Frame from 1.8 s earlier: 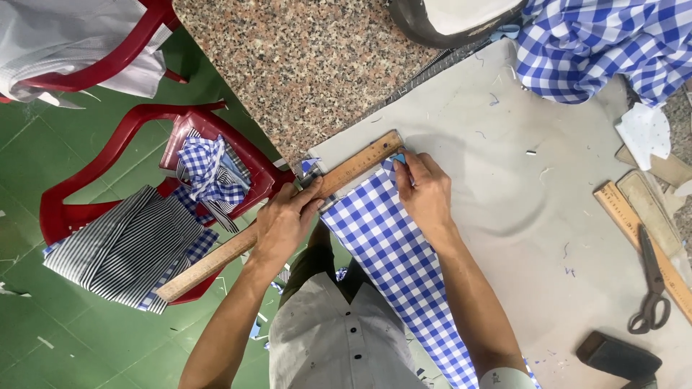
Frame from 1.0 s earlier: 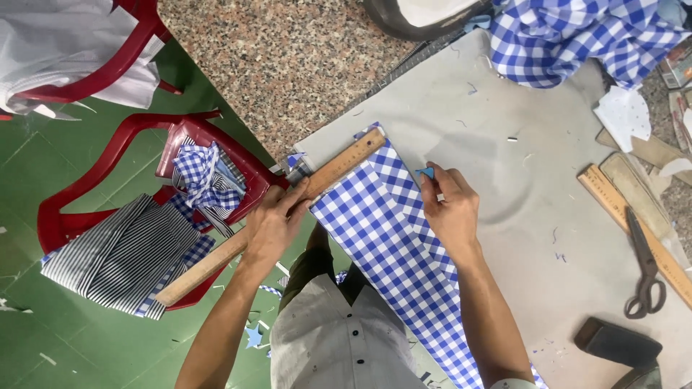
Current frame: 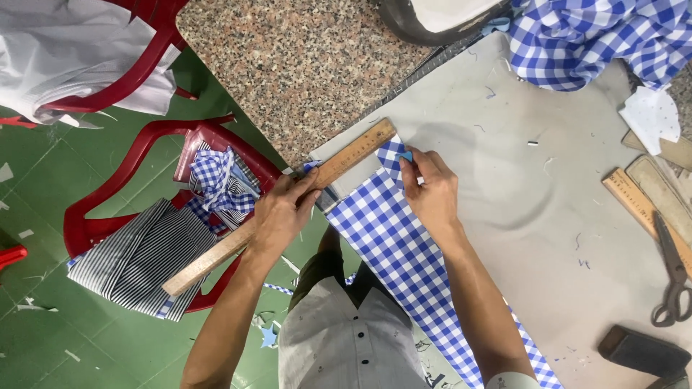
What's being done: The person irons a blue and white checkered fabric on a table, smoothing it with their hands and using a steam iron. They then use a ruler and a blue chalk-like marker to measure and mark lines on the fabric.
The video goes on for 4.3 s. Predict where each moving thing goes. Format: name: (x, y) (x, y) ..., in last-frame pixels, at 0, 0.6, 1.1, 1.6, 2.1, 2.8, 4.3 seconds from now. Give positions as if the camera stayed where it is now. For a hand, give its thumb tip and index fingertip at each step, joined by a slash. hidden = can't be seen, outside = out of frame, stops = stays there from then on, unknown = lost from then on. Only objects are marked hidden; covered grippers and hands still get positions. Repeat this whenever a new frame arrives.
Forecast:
long wooden ruler: (279, 207) (276, 206) (277, 213) (303, 246) (304, 240) (298, 239) (317, 260)
blue tailor's chalk: (405, 156) (390, 147) (446, 184) (463, 211) (434, 194) (412, 185) (465, 221)
left hand: (319, 195)/(318, 174) (318, 194)/(318, 173) (317, 196)/(318, 178) (341, 229)/(341, 211) (341, 228)/(340, 207) (339, 225)/(339, 206) (353, 246)/(354, 229)
right hand: (404, 159)/(406, 152) (390, 149)/(391, 141) (444, 187)/(445, 178) (461, 215)/(463, 206) (432, 199)/(434, 190) (411, 187)/(413, 181) (465, 226)/(466, 216)

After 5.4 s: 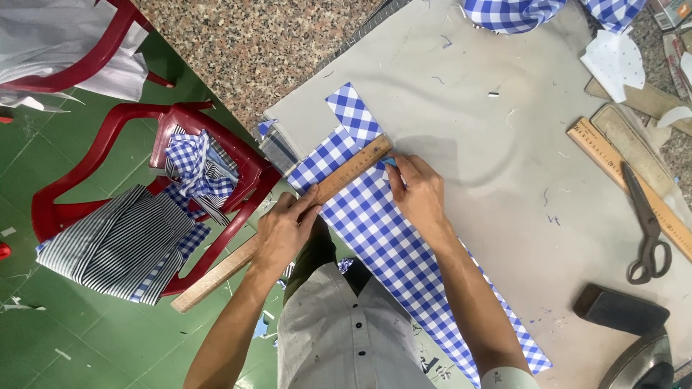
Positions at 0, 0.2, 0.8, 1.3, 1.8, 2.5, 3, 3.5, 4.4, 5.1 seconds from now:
long wooden ruler: (281, 224) (281, 224) (284, 226) (298, 241) (296, 240) (295, 238) (308, 255) (311, 258) (309, 256) (314, 262)
blue tailor's chalk: (388, 162) (388, 162) (440, 185) (443, 196) (415, 186) (398, 179) (463, 214) (450, 215) (415, 199) (469, 213)
left hand: (319, 209)/(318, 189) (319, 209)/(318, 189) (321, 212)/(320, 190) (334, 226)/(333, 206) (332, 225)/(332, 206) (331, 223)/(332, 204) (342, 240)/(343, 220) (345, 242)/(344, 222) (343, 241)/(345, 222) (348, 248)/(350, 228)
right hand: (387, 165)/(390, 159) (388, 164)/(389, 157) (440, 189)/(440, 179) (443, 200)/(444, 191) (412, 190)/(413, 182) (401, 182)/(401, 176) (463, 219)/(463, 209) (449, 220)/(449, 210) (415, 201)/(416, 195) (465, 220)/(468, 209)

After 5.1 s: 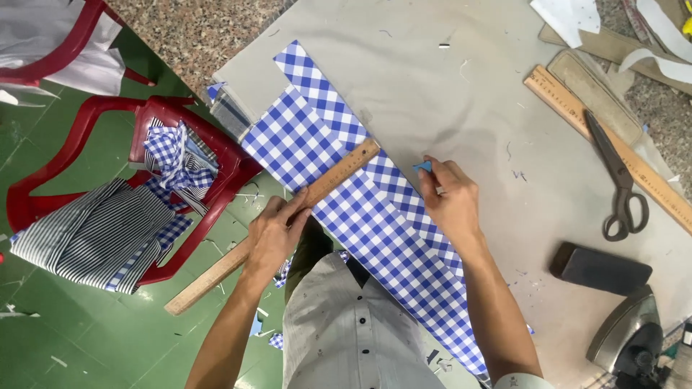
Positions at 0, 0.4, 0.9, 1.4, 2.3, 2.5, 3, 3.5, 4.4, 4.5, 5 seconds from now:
long wooden ruler: (272, 227) (281, 235) (284, 234) (282, 235) (242, 224) (255, 225) (270, 227) (314, 261) (323, 270) stops
blue tailor's chalk: (424, 165) (420, 174) (402, 174) (384, 171) (474, 209) (481, 212) (474, 205) (462, 215) (423, 214) (422, 214) (418, 212)
left hand: (308, 213)/(309, 191) (316, 219)/(314, 199) (317, 220)/(316, 200) (317, 220)/(316, 199) (262, 211)/(249, 191) (275, 211)/(266, 191) (305, 212)/(303, 191) (345, 252)/(348, 232) (354, 256)/(354, 237) stops
right hand: (421, 172)/(422, 161) (419, 179)/(421, 169) (398, 179)/(400, 170) (385, 175)/(385, 168) (472, 214)/(474, 206) (477, 218)/(481, 210) (472, 211)/(474, 202) (458, 219)/(462, 212) (421, 218)/(422, 211) stops

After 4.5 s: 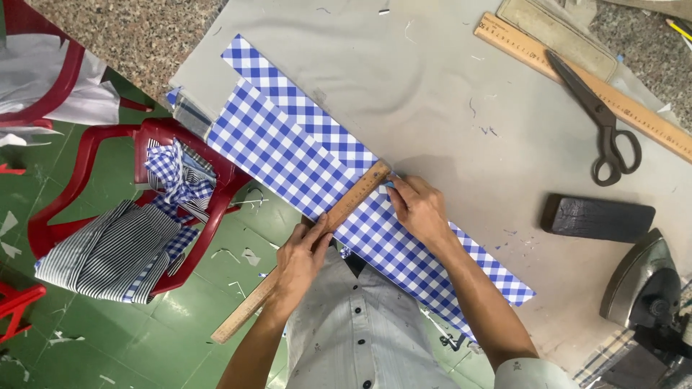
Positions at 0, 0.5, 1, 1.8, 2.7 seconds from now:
long wooden ruler: (301, 253) (299, 252) (297, 250) (204, 182) (200, 175)
blue tailor's chalk: (389, 184) (387, 183) (390, 180) (336, 126) (280, 93)
left hand: (330, 236)/(328, 216) (330, 237)/(326, 217) (326, 237)/(323, 217) (239, 164)/(230, 143) (234, 162)/(225, 135)
right hand: (388, 188)/(388, 180) (388, 189)/(385, 182) (395, 185)/(392, 174) (336, 130)/(336, 121) (285, 97)/(284, 89)

